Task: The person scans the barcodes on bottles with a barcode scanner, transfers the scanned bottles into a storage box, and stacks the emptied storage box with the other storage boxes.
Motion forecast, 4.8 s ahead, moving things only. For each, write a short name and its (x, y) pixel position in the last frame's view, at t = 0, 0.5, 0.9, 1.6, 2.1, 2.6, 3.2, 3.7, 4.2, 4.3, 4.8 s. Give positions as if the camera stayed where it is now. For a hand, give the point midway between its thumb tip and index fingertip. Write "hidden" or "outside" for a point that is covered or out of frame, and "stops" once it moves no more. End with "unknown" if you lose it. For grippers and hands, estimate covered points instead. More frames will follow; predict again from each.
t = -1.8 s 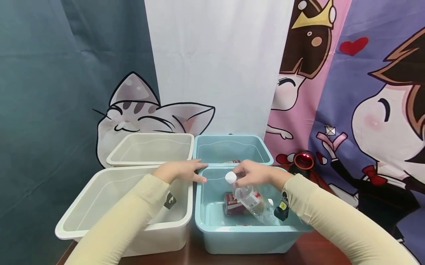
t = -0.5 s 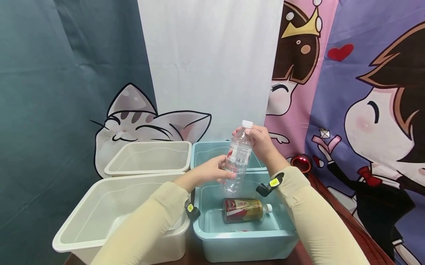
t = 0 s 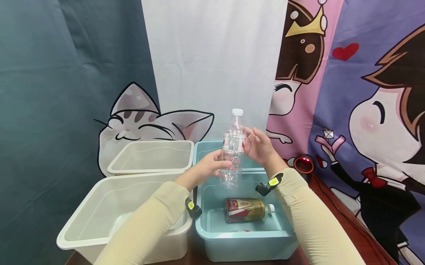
clear water bottle with red and white label: (233, 149) (232, 149) (236, 146) (288, 128) (307, 139) (307, 157) (309, 170) (308, 169) (302, 166) (302, 166) (294, 144)
left hand: (233, 160) (232, 160) (232, 158) (225, 166) (212, 172) (205, 163) (201, 158) stops
right hand: (240, 127) (234, 138) (238, 136) (294, 119) (309, 129) (306, 148) (307, 162) (307, 165) (305, 167) (304, 166) (295, 143)

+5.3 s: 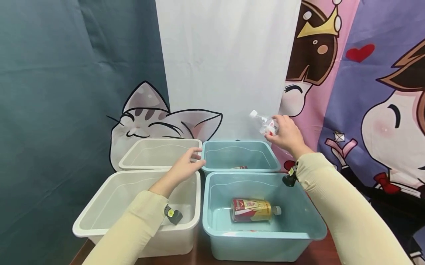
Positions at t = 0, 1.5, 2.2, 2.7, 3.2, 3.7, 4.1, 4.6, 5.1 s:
clear water bottle with red and white label: (270, 127) (186, 131) (173, 136) (170, 147) (169, 153) (167, 158) (166, 163) stops
left hand: (202, 156) (165, 195) (165, 190) (166, 177) (171, 173) (196, 167) (216, 180) (228, 171) (228, 167)
right hand: (270, 127) (186, 130) (173, 136) (169, 144) (189, 136) (225, 148) (244, 169) (251, 199) (250, 210)

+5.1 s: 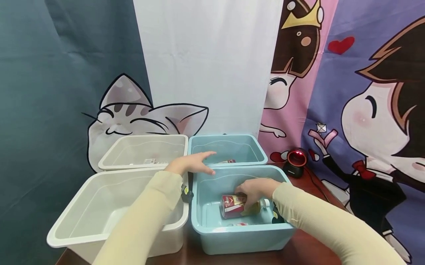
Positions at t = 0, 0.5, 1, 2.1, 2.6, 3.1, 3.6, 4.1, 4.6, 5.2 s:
red and gold drink bottle: (244, 205) (246, 203) (242, 201) (239, 178) (238, 173) (236, 162) (239, 152) (242, 145) (248, 148) (252, 152)
left hand: (215, 163) (209, 170) (209, 171) (216, 157) (229, 157) (221, 147) (213, 138) (215, 142) (220, 146) (233, 154)
right hand: (238, 205) (240, 208) (238, 206) (235, 179) (235, 176) (240, 156) (251, 144) (247, 145) stops

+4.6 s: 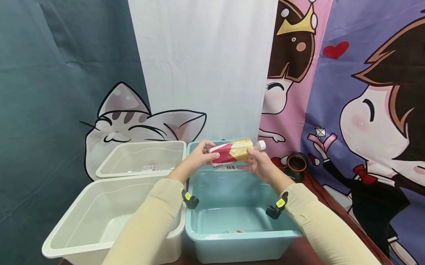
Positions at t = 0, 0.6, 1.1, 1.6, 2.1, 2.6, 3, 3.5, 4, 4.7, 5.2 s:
red and gold drink bottle: (234, 151) (237, 155) (238, 154) (239, 151) (241, 147) (238, 147) (242, 146) (265, 139) (257, 146) (276, 134) (297, 139)
left hand: (217, 151) (230, 160) (230, 162) (232, 161) (231, 161) (226, 159) (230, 160) (206, 174) (200, 181) (198, 183) (188, 200)
right hand: (245, 148) (243, 150) (240, 150) (235, 153) (242, 148) (237, 147) (244, 144) (270, 137) (262, 147) (281, 134) (300, 137)

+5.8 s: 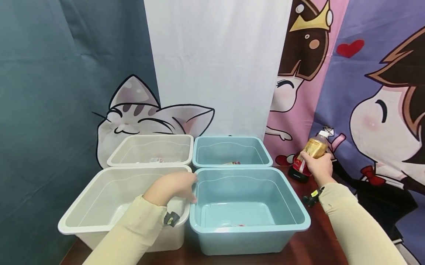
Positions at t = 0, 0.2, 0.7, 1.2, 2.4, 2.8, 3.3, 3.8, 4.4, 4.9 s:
red and gold drink bottle: (311, 155) (311, 158) (311, 159) (299, 133) (221, 162) stops
left hand: (196, 193) (196, 192) (196, 192) (196, 193) (197, 187) stops
right hand: (314, 154) (314, 159) (316, 160) (300, 133) (236, 144) (233, 155) (229, 206) (232, 227) (234, 238) (232, 221)

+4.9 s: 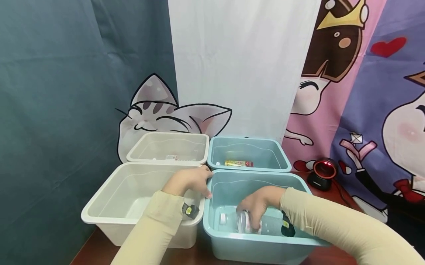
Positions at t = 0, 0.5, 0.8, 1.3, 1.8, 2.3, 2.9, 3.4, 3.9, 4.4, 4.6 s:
clear water bottle with red and white label: (254, 224) (256, 201) (258, 194) (255, 184) (251, 169) (250, 161) (253, 161) (255, 156) (247, 157) (254, 158) (255, 160)
left hand: (212, 186) (213, 186) (214, 187) (223, 177) (240, 167) (249, 172) (253, 171) (248, 165) (246, 165) (252, 168) (253, 170)
right hand: (246, 226) (248, 197) (250, 187) (250, 174) (250, 158) (251, 149) (256, 146) (257, 144) (253, 146) (256, 145) (257, 147)

